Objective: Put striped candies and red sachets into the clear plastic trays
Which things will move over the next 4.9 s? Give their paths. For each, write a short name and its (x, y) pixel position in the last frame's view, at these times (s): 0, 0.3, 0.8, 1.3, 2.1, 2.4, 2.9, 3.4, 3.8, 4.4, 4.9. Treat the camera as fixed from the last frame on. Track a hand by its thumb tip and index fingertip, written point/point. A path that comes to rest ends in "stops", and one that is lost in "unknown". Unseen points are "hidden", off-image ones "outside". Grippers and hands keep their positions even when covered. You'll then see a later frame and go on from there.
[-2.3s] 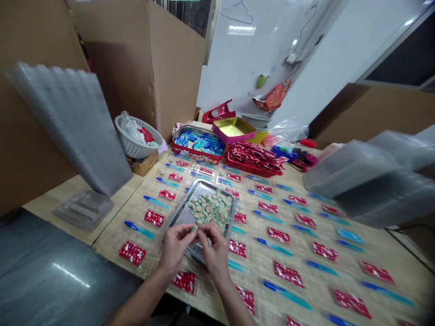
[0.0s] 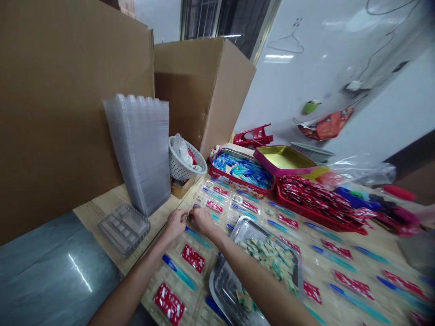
stack of green striped candies: hidden hidden hidden (265, 316) (269, 317) outside outside (269, 320) (266, 315) (250, 303) (270, 319)
left hand: (183, 219)/(190, 214) (190, 225)/(193, 216) (243, 299)/(245, 301) (263, 316)/(259, 305) (266, 324)/(263, 315) outside/(263, 321) (265, 312)/(257, 303) (273, 325)/(270, 321) (273, 323)/(269, 322) (255, 306)/(247, 300) (271, 325)/(271, 321)
right hand: (192, 218)/(191, 219) (208, 221)/(203, 218) (264, 317)/(255, 313) (275, 323)/(273, 325) outside outside outside (276, 325)/(270, 317) (268, 318)/(266, 318) (273, 318)/(265, 317) (279, 312)/(271, 306)

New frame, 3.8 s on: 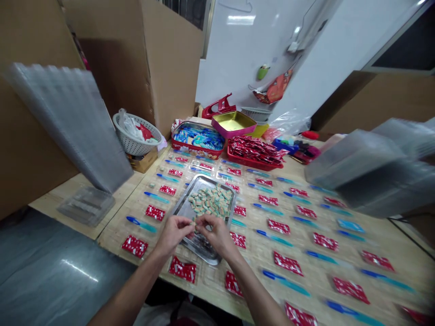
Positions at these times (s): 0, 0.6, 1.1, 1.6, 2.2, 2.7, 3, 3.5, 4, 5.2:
stack of green striped candies: (195, 225) (188, 222) (197, 226) (197, 224) (198, 218) (196, 221) (196, 222) (192, 221) (196, 222) (137, 200)
left hand: (197, 226)/(197, 227) (190, 223)/(187, 222) (197, 228)/(198, 226) (198, 225)/(201, 226) (199, 222)/(196, 218) (196, 225)/(194, 218) (196, 225)/(194, 219) (195, 224)/(192, 218) (196, 223)/(193, 219) (122, 206)/(126, 207)
right hand: (197, 226)/(196, 226) (205, 228)/(201, 229) (206, 222)/(203, 221) (212, 210)/(213, 209) (199, 220)/(200, 219) (201, 225)/(200, 223) (203, 222)/(201, 226) (205, 220)/(207, 219) (199, 221)/(200, 222) (140, 199)/(144, 197)

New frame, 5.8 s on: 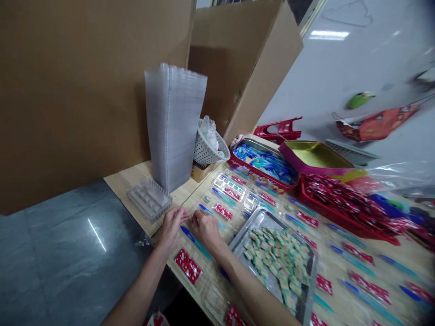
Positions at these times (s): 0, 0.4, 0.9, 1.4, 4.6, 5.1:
stack of green striped candies: (190, 218) (190, 217) (196, 220) (204, 223) stops
left hand: (184, 208)/(185, 210) (185, 208)/(185, 211) (191, 212)/(188, 211) (254, 256)/(260, 253) unknown
right hand: (195, 218)/(194, 221) (199, 216)/(195, 218) (198, 220)/(196, 219) (269, 267)/(269, 267) unknown

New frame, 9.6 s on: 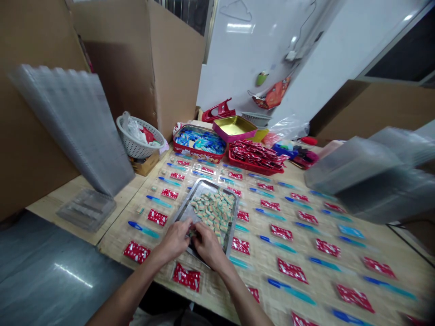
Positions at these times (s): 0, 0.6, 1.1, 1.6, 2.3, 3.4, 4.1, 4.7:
stack of green striped candies: (192, 234) (192, 233) (192, 234) (193, 234) (195, 235) (192, 232) (116, 244) (111, 247)
left hand: (187, 237)/(193, 231) (187, 238)/(192, 233) (187, 236)/(190, 238) (188, 239)/(192, 239) (190, 238)/(194, 240) (168, 231)/(171, 228) (79, 250)/(96, 246) (83, 251)/(101, 247)
right hand: (197, 239)/(191, 235) (196, 240)/(194, 233) (198, 240)/(193, 236) (199, 239)/(194, 236) (200, 240)/(191, 238) (190, 232)/(190, 234) (119, 241)/(115, 243) (120, 242)/(120, 246)

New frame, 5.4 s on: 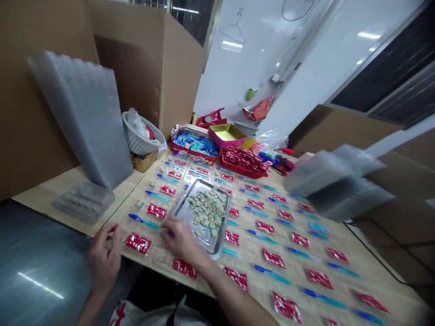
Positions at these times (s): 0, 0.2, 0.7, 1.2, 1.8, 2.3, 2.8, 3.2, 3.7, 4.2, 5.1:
stack of green striped candies: hidden hidden hidden (201, 229) (201, 232) (200, 229) (199, 232) (199, 230) (198, 227) (164, 246) (162, 258)
left hand: (119, 230)/(120, 226) (171, 225)/(172, 225) (196, 232)/(203, 232) (196, 234)/(202, 229) (197, 235)/(203, 238) (193, 234)/(198, 233) (194, 234)/(199, 233) (196, 233)/(200, 234) (194, 231)/(198, 232) (157, 232)/(161, 239) (159, 241)/(166, 246)
right hand: (164, 232)/(161, 230) (214, 228)/(210, 227) (215, 226)/(214, 227) (208, 233)/(202, 232) (219, 233)/(218, 235) (206, 234)/(204, 234) (205, 239)/(203, 234) (206, 235)/(201, 233) (203, 231)/(196, 230) (173, 252)/(170, 254) (166, 257)/(163, 260)

